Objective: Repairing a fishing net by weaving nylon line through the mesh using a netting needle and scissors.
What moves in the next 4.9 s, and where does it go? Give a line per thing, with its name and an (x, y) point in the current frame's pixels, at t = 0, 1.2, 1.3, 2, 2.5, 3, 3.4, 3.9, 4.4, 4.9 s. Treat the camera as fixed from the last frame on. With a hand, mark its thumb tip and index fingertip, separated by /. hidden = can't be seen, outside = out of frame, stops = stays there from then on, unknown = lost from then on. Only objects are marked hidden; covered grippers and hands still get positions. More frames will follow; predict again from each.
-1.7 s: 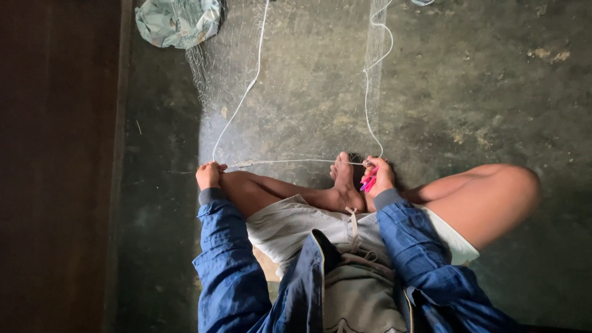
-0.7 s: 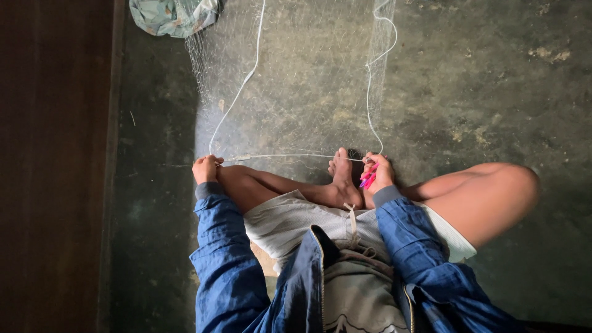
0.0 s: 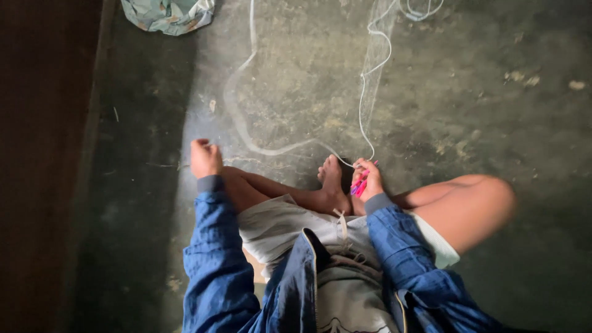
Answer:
nylon fishing net with white cord: (365, 79) (379, 48) (383, 48) (399, 69) (417, 74) (380, 81) (349, 76) (355, 73) stops
pink netting needle: (362, 181) (367, 190) (366, 189) (383, 191) (403, 219) (396, 209) (389, 206) (381, 205) stops
scissors with pink and purple handles: (357, 189) (362, 193) (362, 193) (378, 195) (397, 223) (389, 214) (385, 208) (377, 207) stops
left hand: (213, 147)/(208, 143) outside outside (307, 239)/(329, 229) (378, 134)/(380, 142) (316, 131)/(322, 128) (281, 141)/(287, 141) (292, 143)/(298, 143) (277, 133)/(282, 135) (289, 130)/(323, 112)
right hand: (360, 161)/(358, 163) (367, 161)/(365, 167) (366, 161)/(366, 167) (391, 167)/(391, 171) (421, 185)/(413, 194) (407, 179)/(399, 183) (392, 176)/(393, 182) stops

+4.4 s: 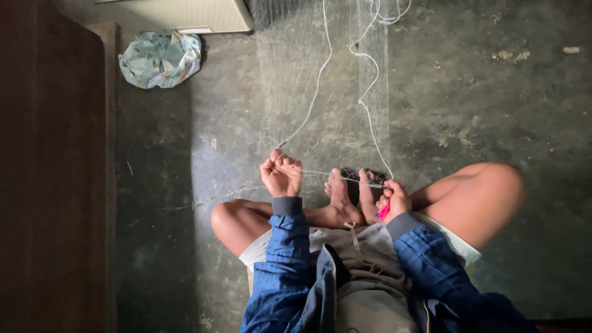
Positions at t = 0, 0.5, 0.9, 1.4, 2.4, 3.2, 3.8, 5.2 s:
nylon fishing net with white cord: (326, 88) (328, 86) (322, 86) (310, 91) (338, 103) (313, 98) (311, 84) (263, 119)
pink netting needle: (385, 211) (387, 210) (384, 210) (384, 208) (390, 207) (373, 215) (368, 211) hidden
scissors with pink and purple handles: (381, 215) (383, 214) (380, 214) (381, 213) (385, 210) (369, 223) (369, 223) (365, 233)
left hand: (267, 160)/(272, 161) (274, 157)/(304, 133) (272, 167)/(275, 170) (257, 158)/(260, 157) (297, 162)/(307, 154) (261, 151)/(267, 147) (266, 155)/(279, 152) (270, 162)/(274, 158)
right hand: (390, 179)/(386, 184) (392, 180)/(388, 184) (387, 180)/(384, 185) (385, 180)/(382, 184) (396, 179)/(393, 183) (367, 191)/(371, 201) (362, 187)/(367, 200) (415, 249)/(420, 252)

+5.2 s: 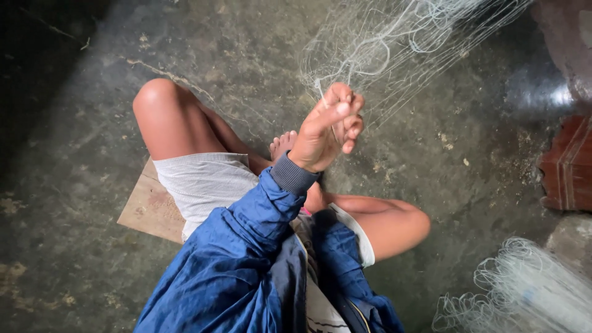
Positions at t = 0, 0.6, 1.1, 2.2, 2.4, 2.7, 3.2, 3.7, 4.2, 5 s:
nylon fishing net with white cord: (388, 51) (380, 46) (380, 55) (364, 61) (375, 64) (373, 66) (373, 67) (378, 74) (383, 78) (385, 83)
scissors with pink and purple handles: (306, 212) (307, 210) hidden (419, 216) (416, 214) (414, 211) (410, 203) (403, 191) (394, 174) (388, 162)
left hand: (347, 103)/(347, 100) (356, 110)/(343, 94) (357, 112)/(345, 98) (346, 115)/(339, 102) (350, 116)/(343, 104) (350, 118)/(346, 107) (352, 122)/(341, 114) (362, 137)/(348, 121) (366, 144)/(354, 125) (368, 150)/(356, 130)
right hand: (345, 247)/(346, 250) (315, 186)/(316, 186) (309, 181)/(309, 178) (413, 203)/(423, 202) (409, 201)/(421, 203) (420, 205)/(433, 205) (473, 233)/(479, 221) (399, 175)/(395, 162) (385, 160)/(382, 154) (381, 158)/(387, 147)

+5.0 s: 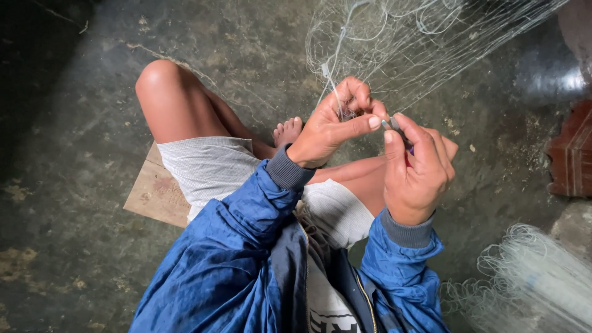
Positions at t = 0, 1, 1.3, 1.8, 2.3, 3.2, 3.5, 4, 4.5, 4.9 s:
scissors with pink and purple handles: (400, 135) (393, 128) (396, 127) (415, 146) (427, 145) (423, 144) (420, 144) (414, 143) (406, 140) (404, 140)
left hand: (380, 123)/(368, 102) (383, 124)/(372, 104) (382, 122)/(370, 102) (364, 99)/(373, 101) (340, 80)/(350, 78) (356, 102)/(351, 102) (373, 116)/(349, 103) (381, 114)/(352, 104) (381, 120)/(355, 109) (379, 120)/(356, 109)
right hand: (392, 131)/(398, 120) (393, 127)/(395, 115) (400, 129)/(398, 116) (401, 127)/(406, 113) (413, 123)/(408, 125) (405, 124)/(401, 125) (426, 132)/(430, 121) (406, 127)/(403, 122) (393, 128)/(397, 124) (388, 129)/(395, 121)

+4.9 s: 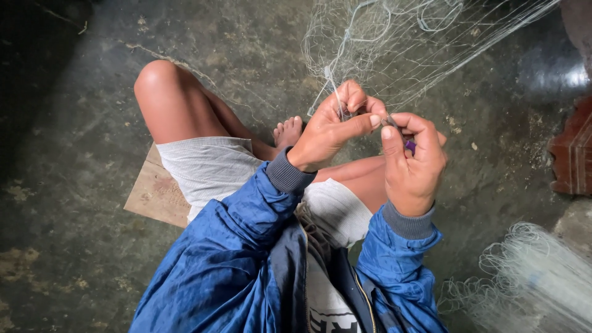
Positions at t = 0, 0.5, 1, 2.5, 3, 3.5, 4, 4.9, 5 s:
nylon fishing net with white cord: (393, 48) (392, 48) (392, 49) (365, 46) (367, 50) (388, 57) (371, 69) (384, 73) (388, 73)
pink netting needle: hidden hidden hidden (417, 179) (411, 189) (405, 160) stops
scissors with pink and purple handles: (404, 139) (405, 138) (403, 139) (420, 195) (403, 208) (398, 185) (412, 189) (402, 187) (405, 186)
left hand: (379, 119)/(355, 108) (380, 121)/(355, 109) (381, 121)/(357, 109) (347, 98)/(331, 91) (356, 101)/(343, 96) (376, 138)/(351, 123) (362, 124)/(342, 116) (383, 150)/(355, 133) (385, 150)/(356, 133)
right hand: (388, 127)/(395, 120) (389, 125)/(395, 117) (390, 124)/(394, 117) (411, 187)/(417, 190) (415, 188)/(414, 189) (408, 167)/(399, 148) (399, 170)/(398, 160) (406, 172)/(393, 162) (408, 171)/(398, 161)

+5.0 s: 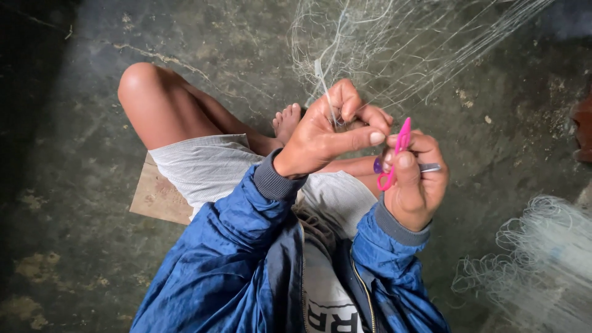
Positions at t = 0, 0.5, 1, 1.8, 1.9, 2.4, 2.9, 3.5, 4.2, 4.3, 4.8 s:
nylon fishing net with white cord: (375, 48) (386, 49) (384, 50) (380, 48) (378, 49) (388, 31) outside (383, 13) (412, 39) (410, 40) (395, 41)
pink netting needle: (401, 146) (446, 150) (521, 168) (514, 166) (486, 167) (407, 157) (416, 157) (406, 160) (419, 170) stops
scissors with pink and purple handles: (403, 171) (422, 171) (457, 180) (456, 179) (441, 181) (409, 173) (410, 171) (402, 173) (415, 182) stops
left hand: (378, 135)/(345, 119) (374, 123)/(346, 109) (370, 120)/(345, 107) (367, 120)/(341, 107) (368, 120)/(341, 109) (370, 121)/(342, 106) (340, 111)/(314, 110) (322, 120)/(299, 116) (346, 137)/(319, 132) stops
right hand: (405, 155)/(395, 144) (454, 152)/(444, 144) (522, 173)/(518, 158) (518, 173)/(509, 156) (475, 165)/(477, 151) (386, 130)/(389, 120) (400, 138)/(398, 131) (391, 143)/(389, 134) (402, 147)/(401, 140) stops

